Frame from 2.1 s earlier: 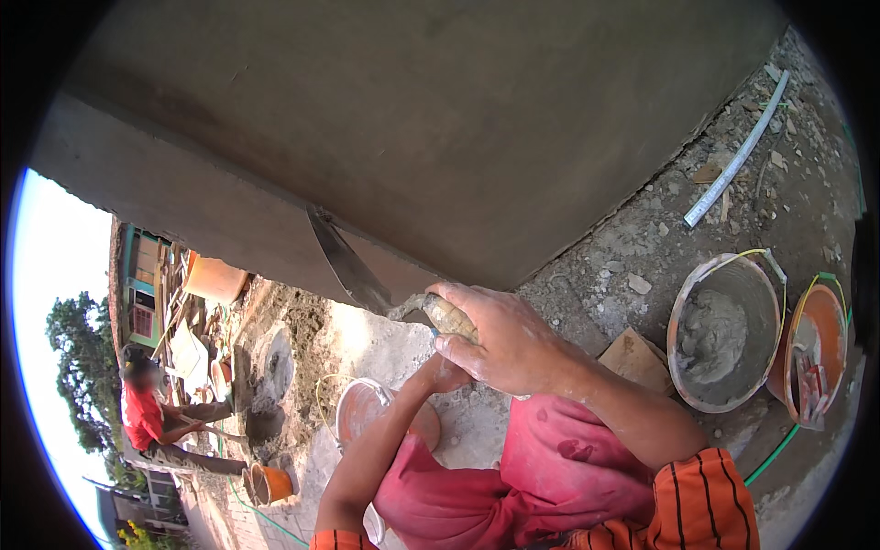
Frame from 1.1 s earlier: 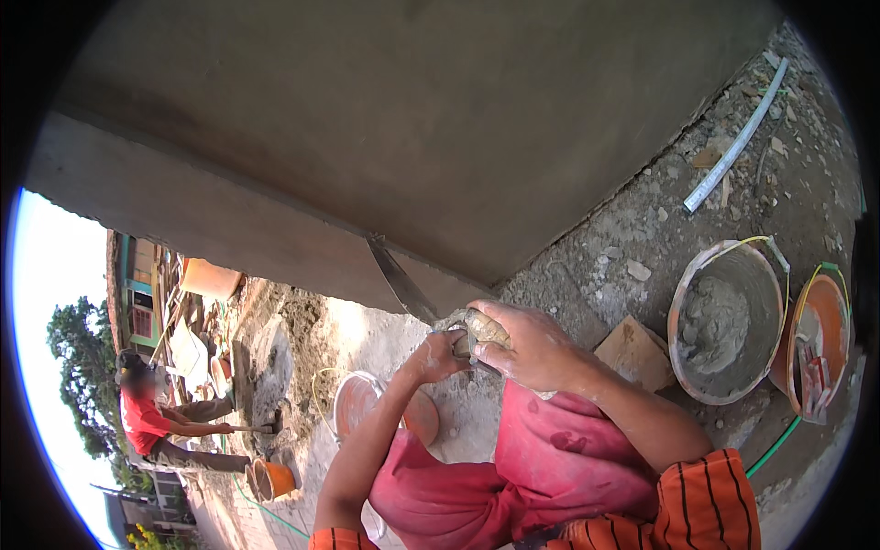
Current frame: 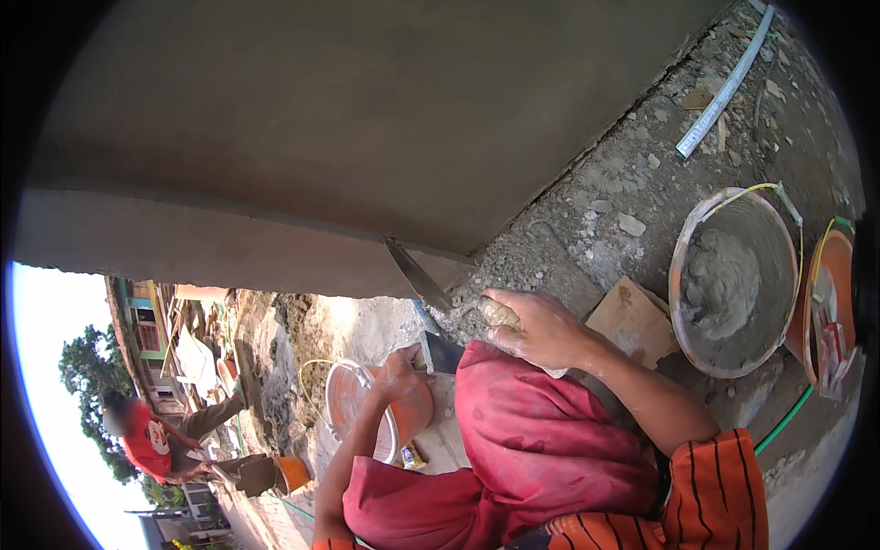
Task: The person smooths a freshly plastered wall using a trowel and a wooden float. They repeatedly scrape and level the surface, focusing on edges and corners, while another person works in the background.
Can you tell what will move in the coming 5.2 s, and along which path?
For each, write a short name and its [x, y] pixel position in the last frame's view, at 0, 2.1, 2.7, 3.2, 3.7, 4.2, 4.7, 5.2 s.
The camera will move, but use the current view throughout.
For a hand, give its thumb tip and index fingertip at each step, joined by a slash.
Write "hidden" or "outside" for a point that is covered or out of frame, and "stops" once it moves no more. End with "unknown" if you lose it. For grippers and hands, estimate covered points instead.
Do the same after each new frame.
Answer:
pointed steel trowel with wooden handle: [439, 291] [504, 301] [743, 304] [733, 324] stops
wooden float with blue face: [440, 355] [428, 360] [492, 305] [607, 206] [855, 243] [848, 224] [837, 202] [413, 213]
left hand: [431, 377]/[429, 356] [421, 380]/[418, 360] [480, 324]/[484, 298] [586, 251]/[584, 215] [513, 361]/[525, 314] [267, 285]/[252, 255] [203, 331]/[171, 321] [410, 375]/[398, 356]
right hand: [492, 333]/[486, 290] [538, 331]/[538, 299] [758, 376]/[774, 333] [614, 256]/[608, 214] unknown

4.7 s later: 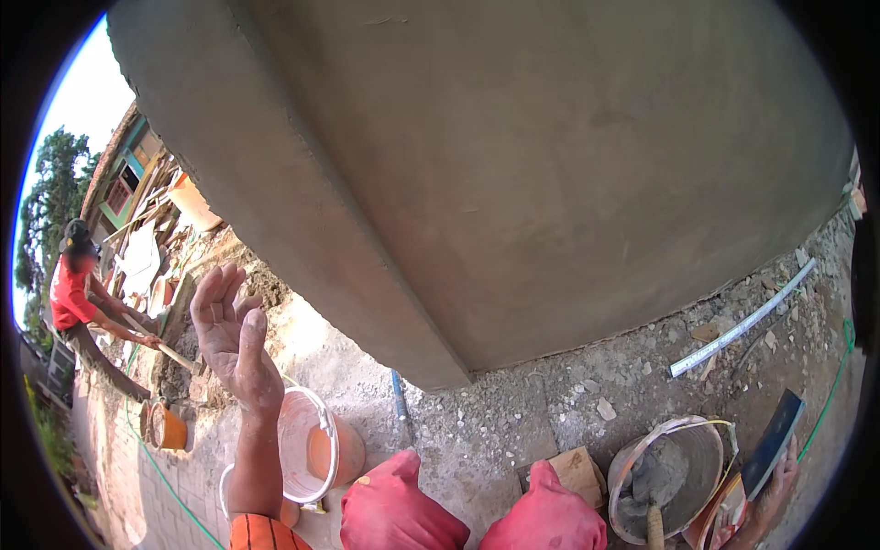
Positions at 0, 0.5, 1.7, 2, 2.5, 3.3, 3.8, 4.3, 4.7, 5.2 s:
wooden float with blue face: [771, 443] [506, 346] [367, 195] [315, 43] [260, 83] [385, 287] hidden [136, 22] hidden hidden
left hand: [253, 318]/[214, 272] [423, 460]/[421, 441] [343, 464]/[338, 454] [365, 461]/[360, 451] [369, 462]/[369, 450] [376, 475]/[376, 461] [388, 462]/[391, 448] [431, 459]/[431, 444] [434, 482]/[432, 463] outside/[301, 532]
right hand: [779, 449]/[782, 429] [516, 358]/[527, 327] [369, 200]/[395, 155] [319, 50]/outside [287, 89]/[254, 88] [409, 302]/[383, 292] unknown

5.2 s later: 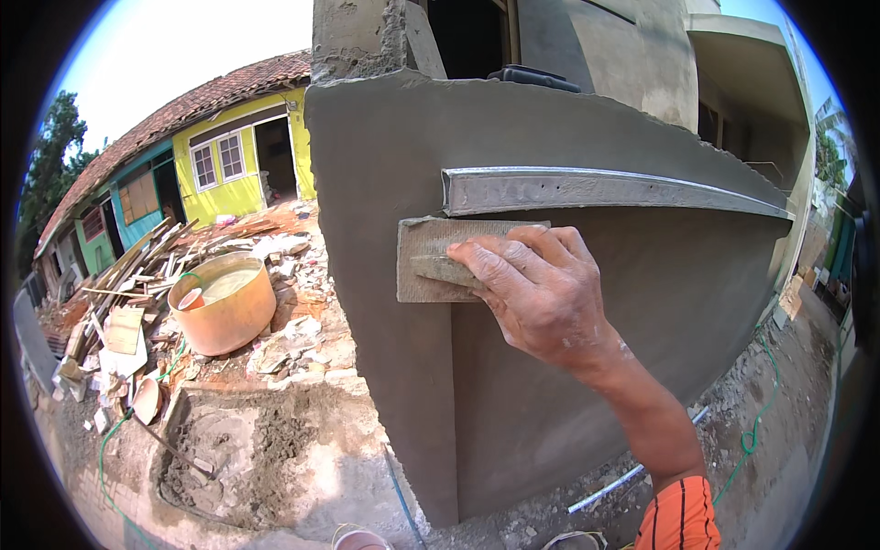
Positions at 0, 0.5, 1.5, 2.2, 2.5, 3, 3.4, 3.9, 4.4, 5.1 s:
wooden float with blue face: [465, 260] [455, 405] [463, 268] [429, 350] [439, 396] [474, 296] [464, 313] [471, 338] [471, 436] [448, 375]
left hand: outside outside [271, 300]/[266, 269] [424, 62]/[428, 35] [429, 61]/[422, 43] [434, 55]/[418, 52] [438, 53]/[421, 56] [425, 52]/[411, 48] unknown
right hand: [491, 274]/[465, 250] [460, 426]/[443, 412] [478, 287]/[454, 261] [432, 390]/[418, 372] [454, 409]/[450, 376] [486, 293]/[479, 259] [472, 313]/[462, 284] [485, 345]/[476, 317] [475, 439]/[470, 412] [455, 404]/[434, 387]

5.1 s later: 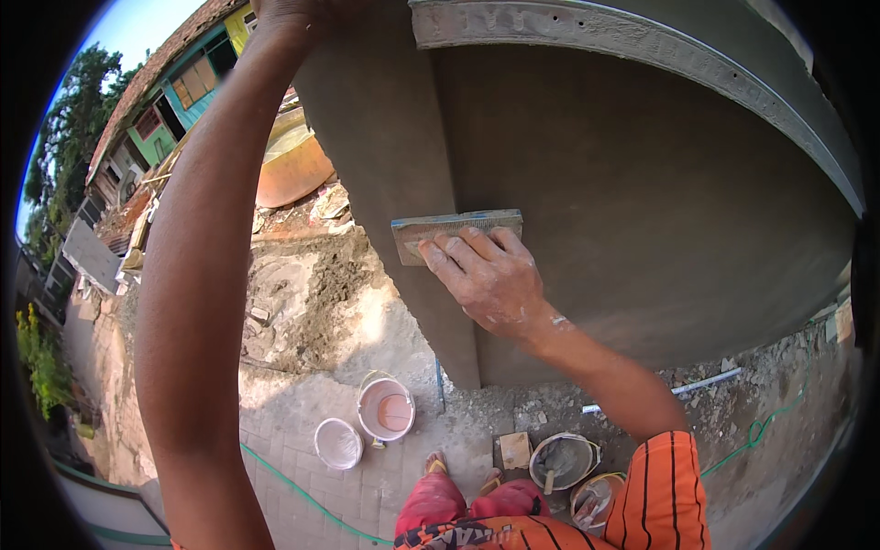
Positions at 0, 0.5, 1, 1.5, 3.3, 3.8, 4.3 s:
wooden float with blue face: [454, 235] [481, 212] [483, 319] [439, 153] [477, 315] [591, 467] [588, 508]
left hand: outside outside outside outside [392, 261]/[363, 200] unknown
right hand: [457, 269]/[435, 246] [490, 223]/[494, 183] [480, 318]/[478, 295] [461, 149]/[452, 115] [484, 316]/[481, 298] [599, 467]/[605, 460] [591, 495]/[595, 501]

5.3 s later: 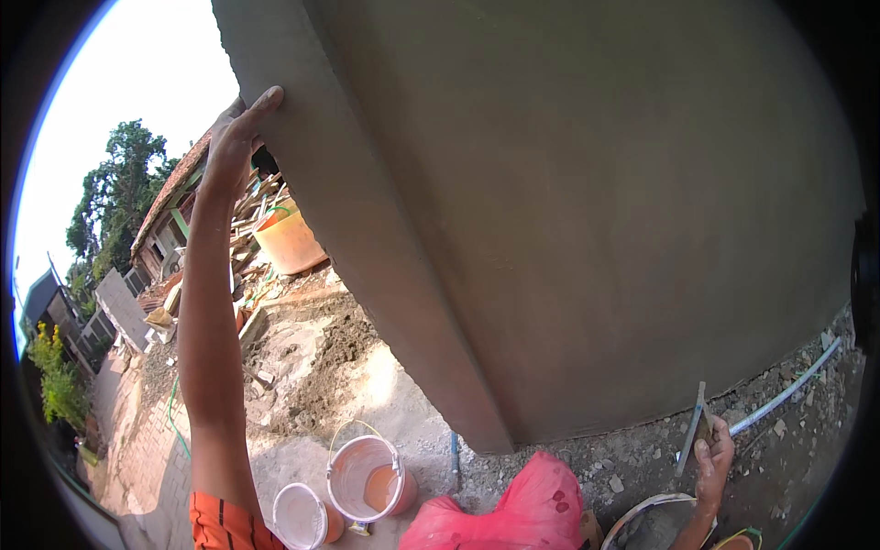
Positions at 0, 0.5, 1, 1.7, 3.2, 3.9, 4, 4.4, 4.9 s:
wooden float with blue face: [694, 429] [449, 320] [302, 59] [431, 324] [417, 219] [308, 45] [351, 146] [396, 127] [328, 10]
left hand: [281, 86]/[285, 88] [302, 87]/[306, 90] [247, 97]/[292, 88] [268, 84]/[288, 79] [293, 81]/[305, 80] [255, 102]/[296, 85] [250, 99]/[293, 83] [301, 111]/[303, 88] [305, 108]/[309, 89]
right hand: [696, 434]/[698, 411] [469, 347]/[445, 339] [339, 46]/[303, 30] [452, 327]/[426, 312] [444, 237]/[416, 216] [343, 46]/[311, 22] [382, 157]/[350, 139] [406, 126]/[414, 94] [344, 7]/[357, 4]

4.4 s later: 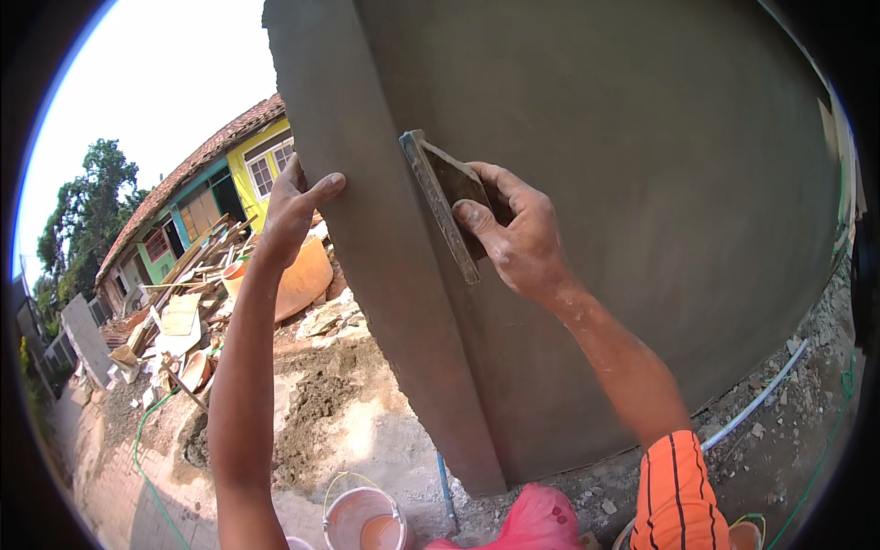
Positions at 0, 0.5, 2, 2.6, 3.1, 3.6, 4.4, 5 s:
wooden float with blue face: [444, 205] [378, 78] [477, 375] [380, 127] [457, 412] [470, 315] [502, 382] outside
left hand: [344, 175]/[333, 148] [346, 172]/[339, 151] [347, 174]/[336, 155] [297, 152]/[330, 143] [350, 174]/[342, 156] [348, 170]/[344, 152] [335, 164]/[335, 154] unknown
right hand: [457, 207]/[457, 177] [397, 80]/[401, 76] [491, 393]/[480, 376] [408, 147]/[393, 114] [468, 421]/[460, 401] [471, 320]/[476, 293] [515, 380]/[516, 358] outside

